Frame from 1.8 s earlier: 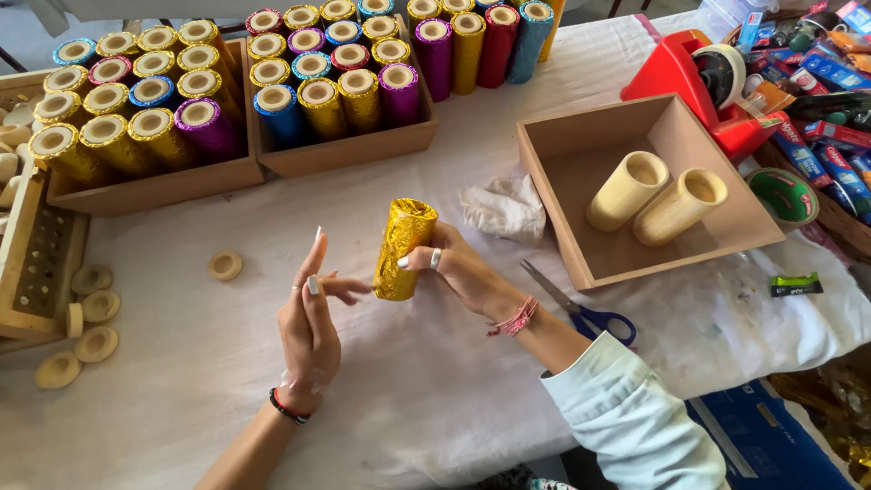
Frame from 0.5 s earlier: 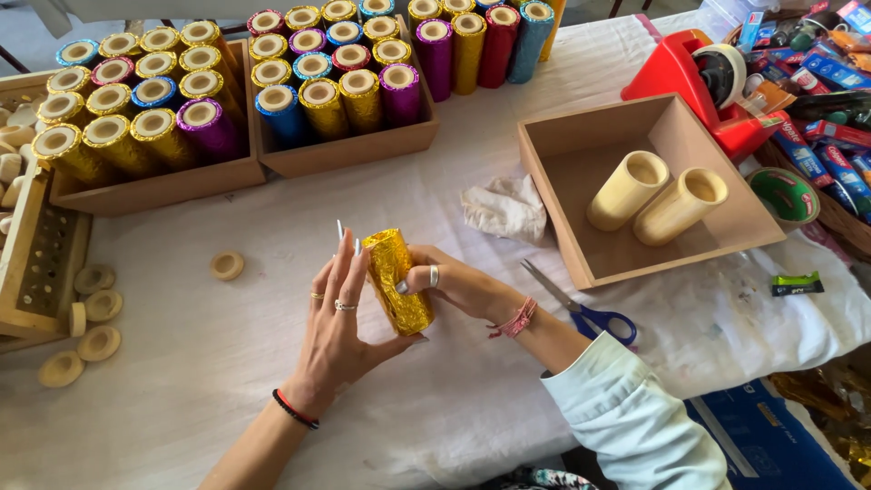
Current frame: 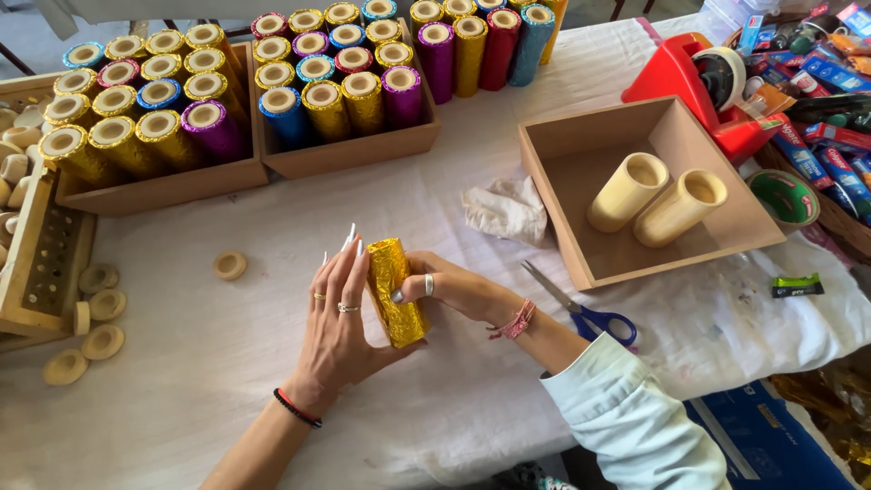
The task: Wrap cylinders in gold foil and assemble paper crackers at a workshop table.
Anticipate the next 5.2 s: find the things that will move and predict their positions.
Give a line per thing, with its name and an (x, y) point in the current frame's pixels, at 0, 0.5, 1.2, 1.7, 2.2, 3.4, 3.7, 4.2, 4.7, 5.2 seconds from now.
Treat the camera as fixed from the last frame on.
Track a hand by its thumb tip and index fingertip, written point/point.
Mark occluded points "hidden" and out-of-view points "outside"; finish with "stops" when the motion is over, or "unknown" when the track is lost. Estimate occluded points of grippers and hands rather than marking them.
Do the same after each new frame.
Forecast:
gold foil-wrapped cylinder: (396, 291) (388, 288) (387, 272) (382, 272) (380, 276) (382, 274) (379, 271) (377, 276) (389, 285) (392, 283)
round wooden cap: (230, 265) (230, 265) (230, 265) (230, 265) (230, 265) (230, 265) (230, 265) (292, 266) (375, 266) (386, 263)
left hand: (423, 341)/(363, 252) (407, 324)/(370, 261) (397, 314)/(354, 253) (399, 311)/(372, 259) (399, 317)/(362, 256) (410, 307)/(377, 256) (407, 305)/(373, 257) (269, 259)/(238, 225) (369, 272)/(370, 238) (382, 284)/(390, 251)
right hand: (404, 293)/(374, 279) (378, 315)/(361, 270) (378, 313)/(371, 258) (381, 300)/(390, 260) (376, 308)/(379, 258) (381, 296)/(392, 269) (380, 293)/(388, 240) (385, 308)/(393, 238) (392, 299)/(401, 224) (389, 297)/(396, 227)

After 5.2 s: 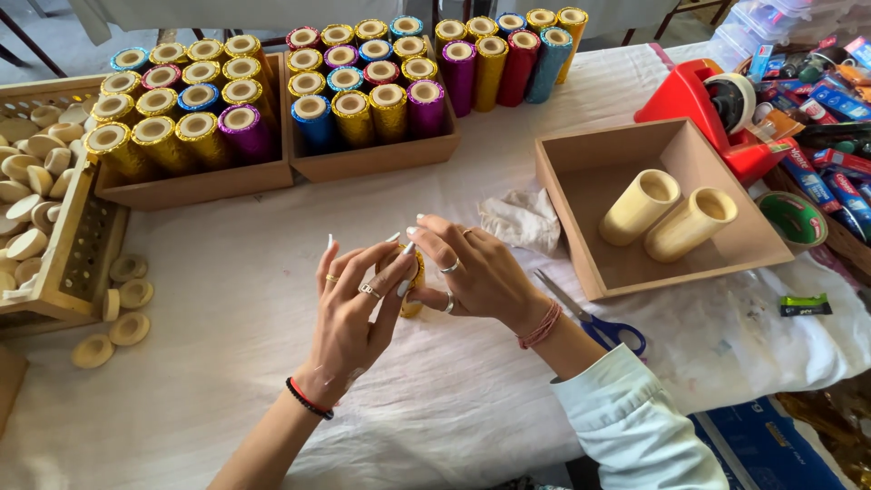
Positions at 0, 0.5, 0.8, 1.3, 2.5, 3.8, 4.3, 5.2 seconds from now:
gold foil-wrapped cylinder: (410, 284) (412, 284) (409, 284) (403, 280) (410, 284) (576, 75) (594, 62) (579, 56)
round wooden cap: (406, 264) (407, 267) (403, 266) (400, 264) (406, 270) (578, 17) (597, 26) (578, 20)
left hand: (399, 285)/(409, 253) (404, 293)/(409, 252) (404, 293)/(408, 253) (399, 295)/(387, 242) (424, 331)/(396, 254) (426, 318)/(405, 241) (441, 317)/(426, 281) (425, 299)/(423, 291)
right hand: (405, 298)/(417, 231) (403, 304)/(412, 236) (403, 305)/(409, 236) (402, 310)/(407, 232) (420, 309)/(413, 237) (576, 75)/(590, 43) (602, 56)/(613, 32) (591, 53)/(604, 17)

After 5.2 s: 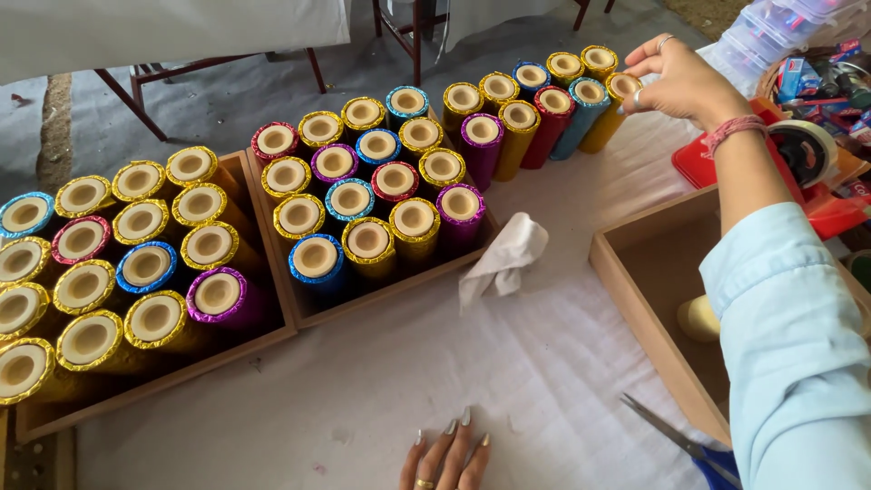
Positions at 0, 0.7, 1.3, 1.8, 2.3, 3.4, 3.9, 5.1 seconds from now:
gold foil-wrapped cylinder: (610, 112) (624, 134) stops
round wooden cap: (625, 86) (647, 110) (673, 138) stops
white cloth rag: (504, 259) (504, 259) (503, 285) (487, 383) (481, 400) (448, 471) outside (469, 444)
left hand: (481, 454)/(477, 442) outside/(476, 427) outside/(495, 466) outside/(156, 483) outside (421, 465)/(412, 433) (423, 489)/(424, 439) outside/(435, 465)
right hand: (626, 110)/(636, 63) (581, 134)/(614, 109) (512, 304)/(520, 294) (497, 396)/(505, 369) (493, 411)/(500, 386) (480, 485)/(462, 457) outside (475, 459)/(466, 439)

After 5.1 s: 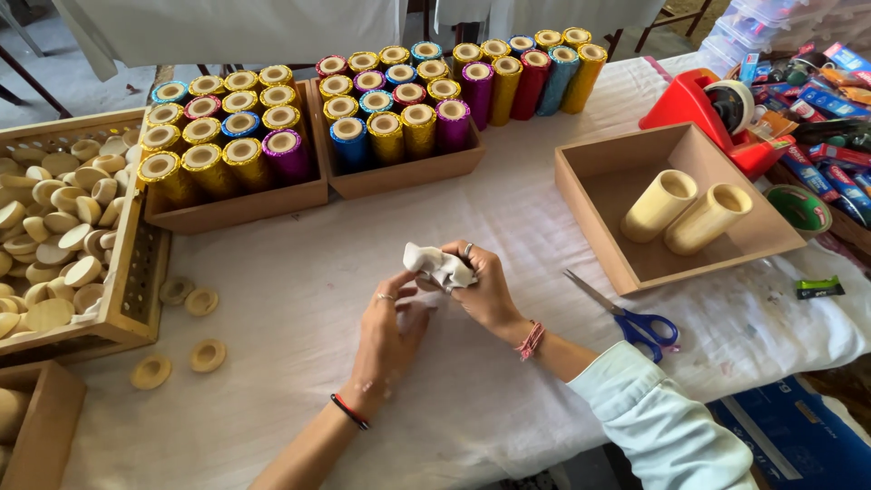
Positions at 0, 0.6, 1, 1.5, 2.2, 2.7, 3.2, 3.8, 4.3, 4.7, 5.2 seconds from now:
round wooden cap: (427, 282) hidden hidden hidden hidden hidden hidden (406, 277) (402, 274) (399, 273) (395, 271)
white cloth rag: (437, 265) (421, 275) (423, 283) (423, 283) (392, 278) (403, 268) (401, 280) (446, 263) (399, 276) (397, 278) (408, 275)
left hand: (424, 309)/(410, 275) (417, 301)/(399, 268) (409, 300)/(394, 273) (406, 297)/(400, 273) (380, 283)/(394, 268) (398, 292)/(415, 285) (387, 284)/(391, 264) (408, 294)/(405, 269) (380, 283)/(391, 273) (380, 284)/(394, 266) (388, 286)/(405, 273)
right hand: (441, 282)/(434, 260) (433, 285)/(418, 281) (433, 294)/(418, 284) (433, 294)/(426, 289) (419, 305)/(403, 283) (428, 284)/(412, 259) (428, 298)/(405, 276) (461, 259)/(453, 262) (418, 294)/(407, 270) (413, 305)/(405, 273) (423, 295)/(415, 268)

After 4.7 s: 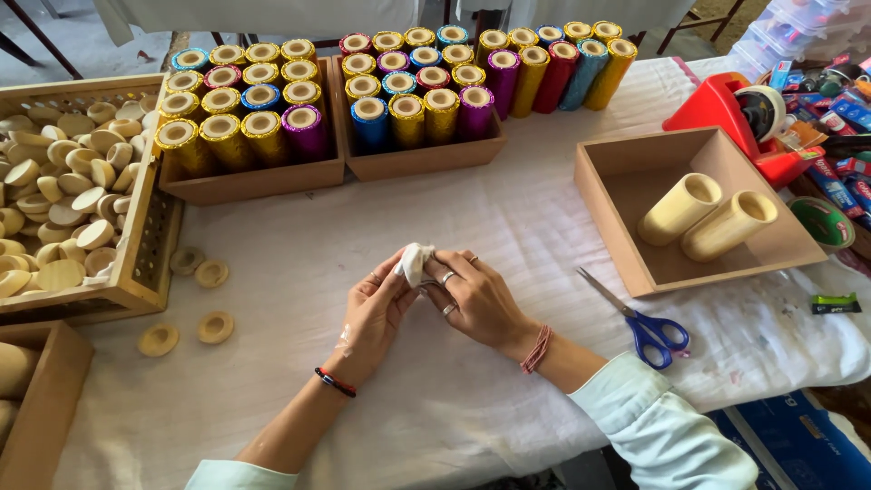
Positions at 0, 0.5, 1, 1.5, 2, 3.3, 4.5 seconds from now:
round wooden cap: (417, 259) (413, 256) (410, 257) (407, 258) (413, 264) (303, 270) (303, 270)
white cloth rag: (415, 264) (426, 262) (411, 282) (422, 266) (463, 236) (467, 257) (461, 256)
bare wooden cylinder: (679, 208) (679, 208) (679, 208) (679, 208) (679, 208) (435, 276) (430, 285)
left hand: (396, 269)/(411, 252) (404, 271)/(422, 260) (391, 266)/(412, 253) (401, 271)/(409, 241) (417, 280)/(420, 239) (445, 325)/(420, 258) (430, 316)/(415, 280)
right hand: (429, 292)/(424, 260) (440, 283)/(434, 255) (429, 290)/(419, 274) (442, 282)/(425, 257) (482, 245)/(471, 241) (480, 257)/(473, 242) (469, 257)/(458, 249)

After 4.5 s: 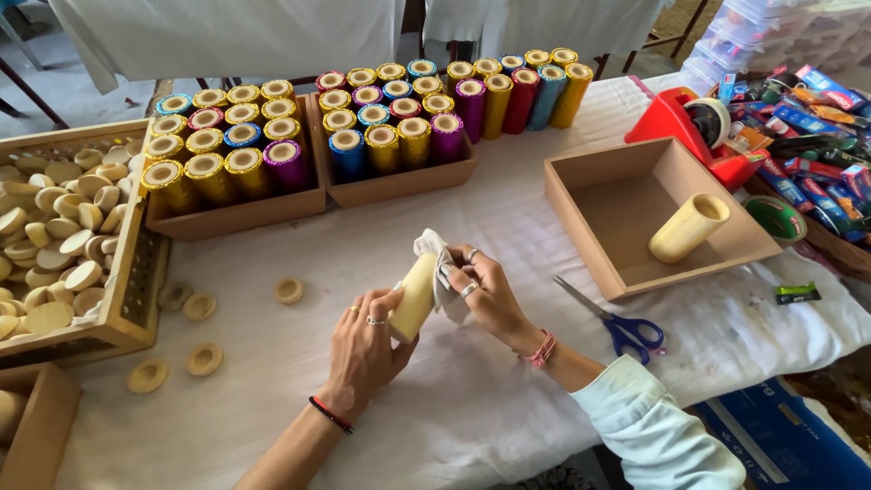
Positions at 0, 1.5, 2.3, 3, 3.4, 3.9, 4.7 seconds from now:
white cloth rag: (441, 267) (432, 281) (458, 252) (387, 314) (429, 262) (474, 227) (389, 280)
bare wooden cylinder: (414, 297) (396, 299) (421, 299) (404, 274) (425, 314) (418, 293) (405, 274)
left hand: (414, 326)/(397, 291) (384, 289)/(396, 305) (407, 304)/(407, 295) (373, 303)/(400, 293) (405, 310)/(420, 289) (401, 306)/(410, 283) (369, 303)/(397, 290)
right hand: (448, 267)/(437, 261) (432, 299)/(427, 277) (477, 236)/(476, 257) (412, 336)/(408, 311) (444, 284)/(441, 262) (490, 234)/(490, 226) (416, 324)/(387, 297)

